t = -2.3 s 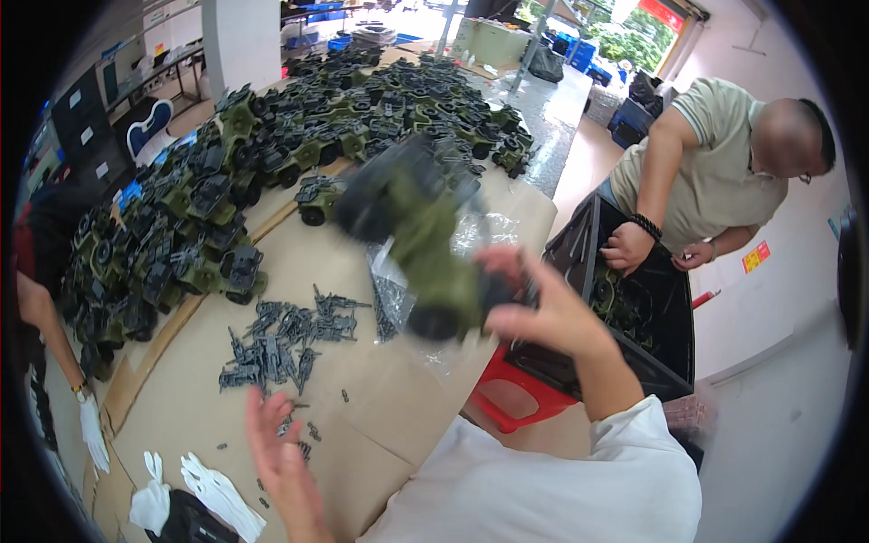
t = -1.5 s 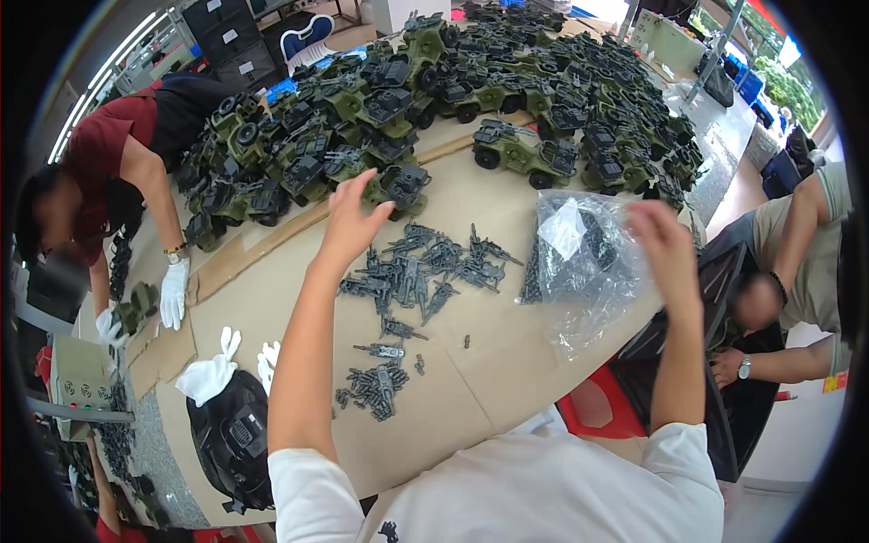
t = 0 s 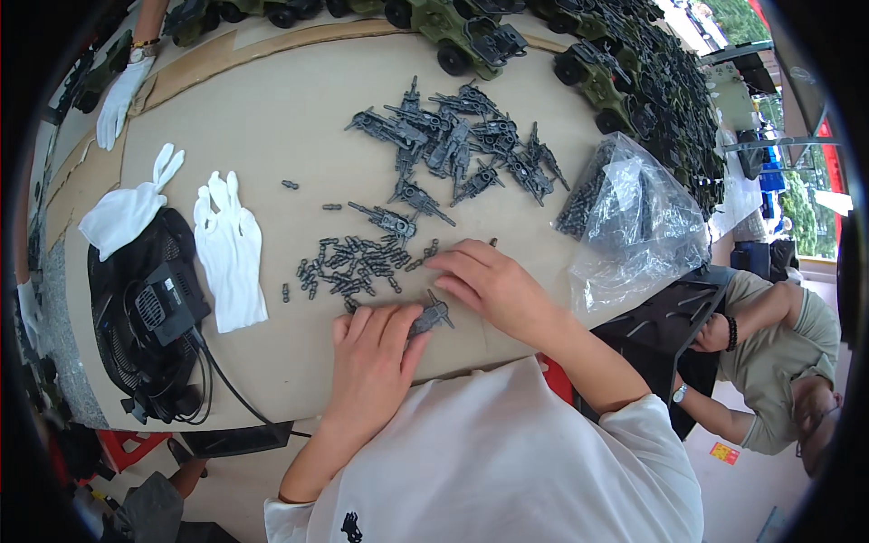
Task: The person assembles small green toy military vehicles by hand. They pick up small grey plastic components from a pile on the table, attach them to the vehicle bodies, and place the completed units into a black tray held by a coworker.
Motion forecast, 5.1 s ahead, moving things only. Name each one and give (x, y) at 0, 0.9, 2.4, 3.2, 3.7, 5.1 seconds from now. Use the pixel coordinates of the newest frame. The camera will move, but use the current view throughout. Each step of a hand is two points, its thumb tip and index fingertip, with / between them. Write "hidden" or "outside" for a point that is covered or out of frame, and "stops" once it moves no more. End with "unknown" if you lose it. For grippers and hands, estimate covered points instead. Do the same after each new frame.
grey plastic toy gun: (388, 220) (388, 220) (388, 220) (388, 220) (388, 220) (464, 280)
left hand: (421, 337)/(413, 311) (425, 343)/(414, 315) (443, 342)/(431, 316) (444, 342)/(434, 319) (402, 311)/(393, 272) (458, 302)/(460, 274)
right hand: (448, 281)/(440, 262) (463, 299)/(457, 283) (485, 332)/(475, 324) (484, 341)/(471, 328) (460, 266)/(453, 251) (489, 295)/(484, 279)

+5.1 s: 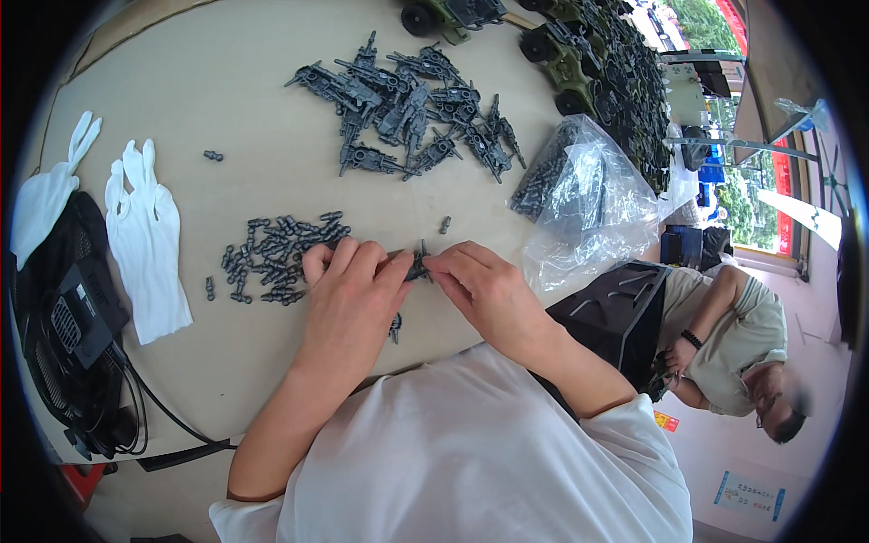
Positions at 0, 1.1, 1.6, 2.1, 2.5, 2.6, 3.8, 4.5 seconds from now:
grey plastic toy gun: (413, 263) (420, 261) (420, 263) (421, 264) (420, 265) (421, 265) (429, 266) (431, 262)
small grey plastic peg: hidden (421, 259) (442, 256) (439, 264) hidden hidden hidden hidden
right hand: (440, 280)/(434, 262) (427, 279)/(431, 257) (443, 271)/(447, 251) (448, 272)/(446, 260) (438, 276)/(438, 260) (439, 275)/(441, 258) (463, 288)/(453, 275) (458, 281)/(457, 270)

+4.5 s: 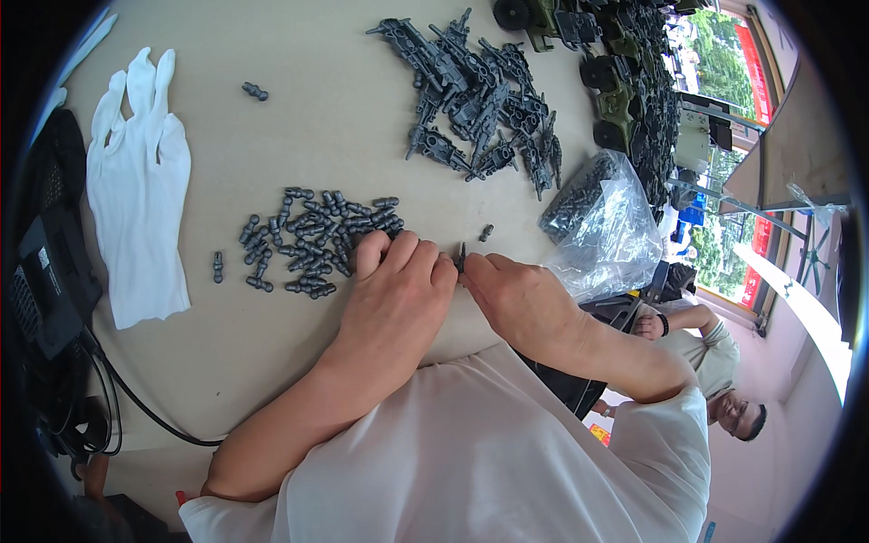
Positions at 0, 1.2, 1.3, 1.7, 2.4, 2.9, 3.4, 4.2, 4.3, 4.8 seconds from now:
right hand: (481, 288)/(482, 277) (468, 283)/(476, 272) (468, 283)/(481, 272) (468, 282)/(478, 271) (461, 286)/(474, 277) (466, 272)/(475, 262) (475, 290)/(468, 276) (474, 285)/(468, 271) (470, 280)/(471, 271) (465, 270)/(472, 263)

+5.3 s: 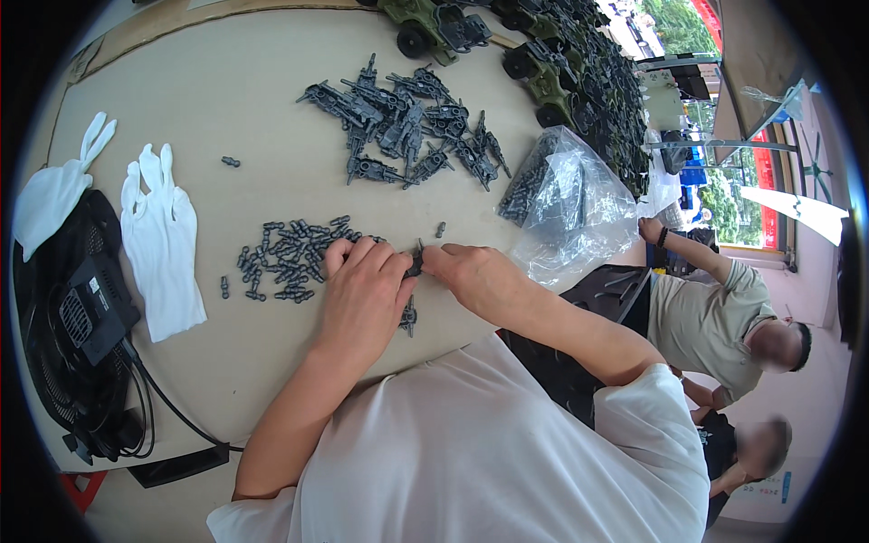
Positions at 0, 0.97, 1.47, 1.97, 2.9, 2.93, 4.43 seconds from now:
grey plastic toy gun: (414, 261) (418, 257) (427, 249) (437, 257) (443, 258) (443, 258) (400, 267)
left hand: (410, 282)/(406, 265) (408, 275)/(407, 252) (427, 264)/(413, 220) (441, 268)/(428, 226) (445, 267)/(431, 216) (446, 266)/(431, 215) (390, 261)/(386, 228)
right hand: (444, 274)/(434, 263) (462, 263)/(440, 264) (462, 241)/(439, 260) (467, 250)/(442, 262) (455, 291)/(462, 246) (454, 290)/(462, 246) (437, 234)/(438, 215)

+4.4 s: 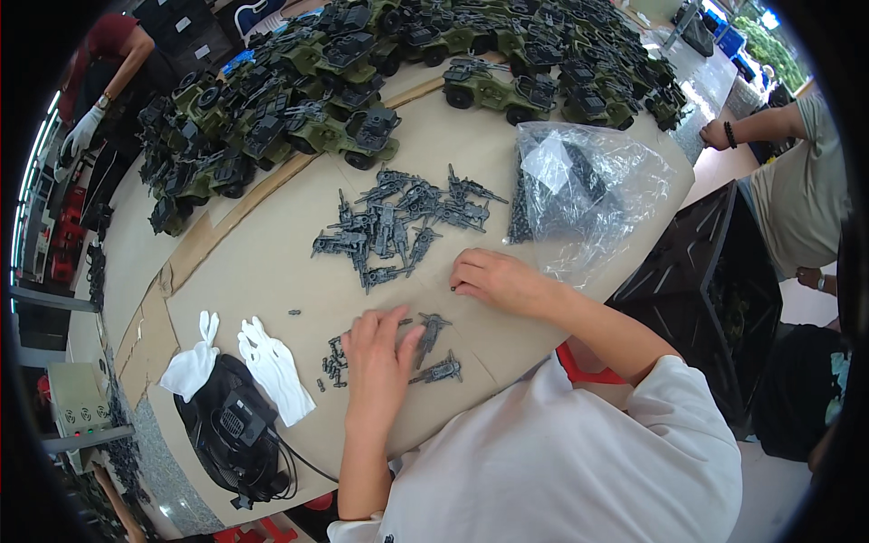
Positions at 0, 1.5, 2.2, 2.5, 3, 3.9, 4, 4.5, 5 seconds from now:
grey plastic toy gun: (429, 334) hidden hidden hidden hidden hidden hidden (372, 396) (372, 396)
grey plastic toy gun: (382, 276) (468, 296) (471, 294) (476, 290) (478, 289) (475, 314) (468, 329) (381, 368) (381, 368)
grey plastic toy gun: hidden (358, 260) (358, 260) (358, 260) (358, 260) (358, 260) (358, 260) (358, 260) (344, 287)
left hand: (419, 332)/(406, 311) (465, 311)/(464, 292) (469, 304)/(466, 291) (473, 302)/(468, 289) (475, 299)/(470, 290) (469, 327)/(462, 316) (461, 344)/(454, 332) (358, 311)/(347, 301) (342, 309)/(330, 299)
right hand: (460, 291)/(454, 276) (492, 296)/(484, 287) (497, 302)/(482, 289) (485, 274)/(504, 268) (491, 290)/(504, 281) (449, 277)/(451, 272) (418, 296)/(412, 288) (394, 312)/(382, 306) (385, 300)/(374, 288)

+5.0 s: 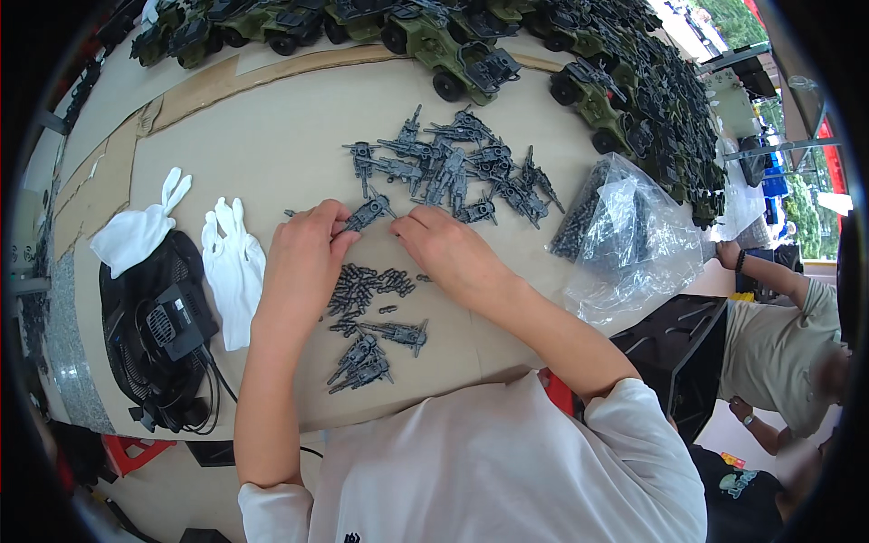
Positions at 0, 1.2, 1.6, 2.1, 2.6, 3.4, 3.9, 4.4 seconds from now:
grey plastic toy gun: (367, 213) (479, 299) (483, 296) stops
left hand: (350, 237)/(340, 218) (464, 314)/(468, 295) (465, 313)/(469, 295) (464, 314)/(471, 302) stops
right hand: (405, 248)/(398, 229) (497, 309)/(493, 295) (498, 302)/(504, 288) (504, 314)/(514, 306) (505, 313)/(510, 303) (506, 316)/(515, 308) (516, 321)/(509, 311) (516, 319)/(503, 307)

